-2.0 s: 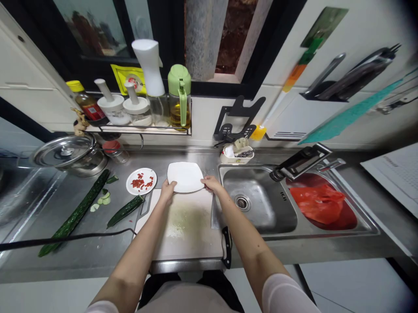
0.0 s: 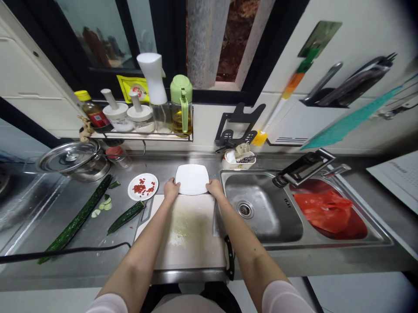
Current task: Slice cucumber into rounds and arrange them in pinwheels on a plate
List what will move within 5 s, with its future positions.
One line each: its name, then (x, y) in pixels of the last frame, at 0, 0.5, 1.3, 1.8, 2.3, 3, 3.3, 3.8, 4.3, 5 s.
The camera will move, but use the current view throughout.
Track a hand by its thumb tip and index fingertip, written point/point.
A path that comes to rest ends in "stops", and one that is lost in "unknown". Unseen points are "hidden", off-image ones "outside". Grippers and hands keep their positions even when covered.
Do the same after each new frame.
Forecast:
black-handled kitchen knife: (224, 235) (224, 235) (222, 237) (227, 240) (206, 235) (184, 229) (182, 228) (181, 228) (185, 234) (184, 232)
short cut cucumber: (127, 217) (127, 217) (127, 215) (153, 231) (162, 230) stops
left hand: (178, 183)/(177, 179) (162, 206)/(161, 198) (131, 216)/(131, 206) (156, 229)/(158, 214) (170, 232)/(170, 219) (171, 226)/(176, 219) stops
right hand: (208, 185)/(208, 185) (222, 213)/(223, 213) (224, 244)/(229, 234) (227, 242)/(230, 237) (210, 238)/(209, 235) (192, 237)/(191, 233) (189, 237)/(188, 233) (188, 238)/(186, 234) (194, 248)/(191, 243) (194, 246)/(190, 241)

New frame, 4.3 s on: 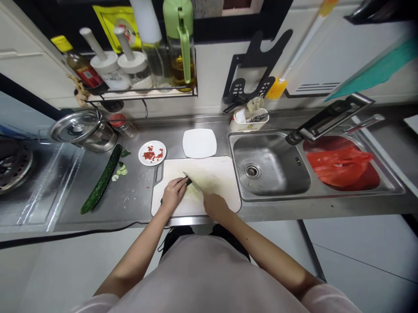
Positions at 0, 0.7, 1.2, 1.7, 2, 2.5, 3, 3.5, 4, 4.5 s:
black-handled kitchen knife: (198, 188) (197, 187) (196, 185) (193, 183) (193, 183) (192, 182) (196, 187) (194, 186) (192, 185) (203, 190)
right hand: (207, 200)/(204, 197) (206, 198)/(202, 196) (204, 196)/(201, 193) (202, 193)/(198, 191) (202, 194)/(198, 192) (200, 192)/(196, 190) (204, 198)/(201, 195) (202, 197)/(199, 194) (199, 194)/(196, 190) (212, 200)/(209, 197)

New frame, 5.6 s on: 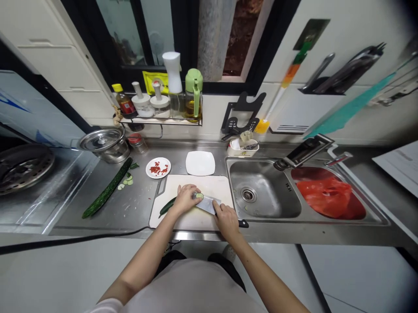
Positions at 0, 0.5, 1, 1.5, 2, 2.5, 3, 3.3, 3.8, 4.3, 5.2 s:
black-handled kitchen knife: (211, 207) (213, 199) (213, 197) (212, 198) (211, 195) (210, 197) (199, 199) (198, 200) (195, 201) (197, 204) (199, 205)
short cut cucumber: (172, 203) (172, 203) (172, 203) (172, 203) (172, 203) (176, 201) (180, 203) stops
round cucumber slice: (199, 197) (177, 183) (172, 179) stops
left hand: (201, 198)/(200, 193) (176, 182)/(175, 181) (168, 180)/(169, 177) (169, 179)/(171, 178) (173, 187)/(175, 184) (181, 202)/(183, 192) (185, 201)/(188, 194) (185, 201)/(190, 197) stops
right hand: (217, 213)/(213, 201) (222, 208)/(220, 198) (219, 203)/(219, 197) (218, 204)/(218, 198) (216, 201)/(216, 197) (214, 204)/(213, 201) (206, 207)/(205, 208) (204, 209)/(203, 209) (203, 210)/(202, 210) (205, 213)/(203, 213) (208, 216)/(205, 216)

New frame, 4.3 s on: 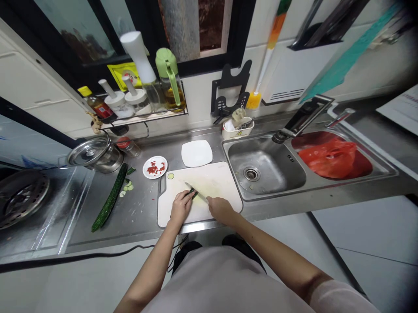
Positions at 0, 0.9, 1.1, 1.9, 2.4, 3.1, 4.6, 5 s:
black-handled kitchen knife: (201, 196) (203, 196) (201, 196) (201, 196) (199, 196) (200, 196) (210, 192) (212, 193)
left hand: (191, 198)/(195, 193) (190, 197)/(194, 192) (190, 198)/(194, 192) (190, 198)/(194, 192) (190, 197)/(194, 193) (190, 197)/(194, 192) (184, 188)/(185, 184) (192, 186)/(191, 181)
right hand: (211, 203)/(209, 203) (214, 205)/(211, 205) (213, 204)/(209, 205) (213, 205)/(209, 205) (210, 204)/(207, 204) (212, 204)/(209, 205) (222, 199)/(218, 196) (221, 198)/(218, 187)

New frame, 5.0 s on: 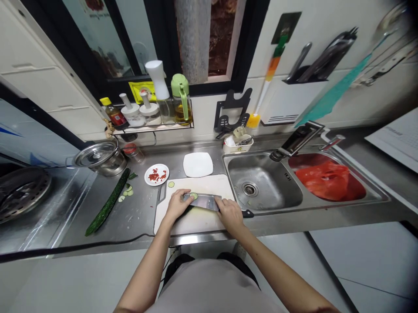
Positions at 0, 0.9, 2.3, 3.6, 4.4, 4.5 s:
black-handled kitchen knife: (210, 203) (214, 201) (213, 196) (197, 204) (204, 212) (204, 211)
round cucumber slice: (194, 197) hidden (174, 184) stops
right hand: (219, 209)/(216, 198) (226, 209)/(223, 200) (219, 203)/(218, 203) (205, 212)/(205, 212) (215, 220)/(212, 219) (215, 220)/(212, 219)

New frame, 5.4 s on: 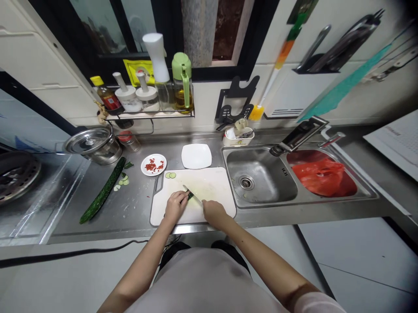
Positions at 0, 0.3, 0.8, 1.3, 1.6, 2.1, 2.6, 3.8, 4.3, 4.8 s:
left hand: (187, 196)/(190, 193) (187, 196)/(190, 193) (187, 197)/(190, 194) (187, 196)/(190, 194) (187, 196)/(190, 194) (187, 196)/(190, 193) (187, 197)/(190, 194) (187, 197)/(191, 193) (187, 197)/(190, 194) (180, 194)/(179, 188)
right hand: (207, 208)/(204, 207) (203, 203)/(199, 203) (209, 210)/(205, 209) (205, 205)/(202, 205) (203, 204)/(200, 204) (202, 205)/(200, 204) (203, 206)/(200, 205) (204, 206)/(201, 205) (209, 212)/(207, 210) (213, 201)/(212, 201)

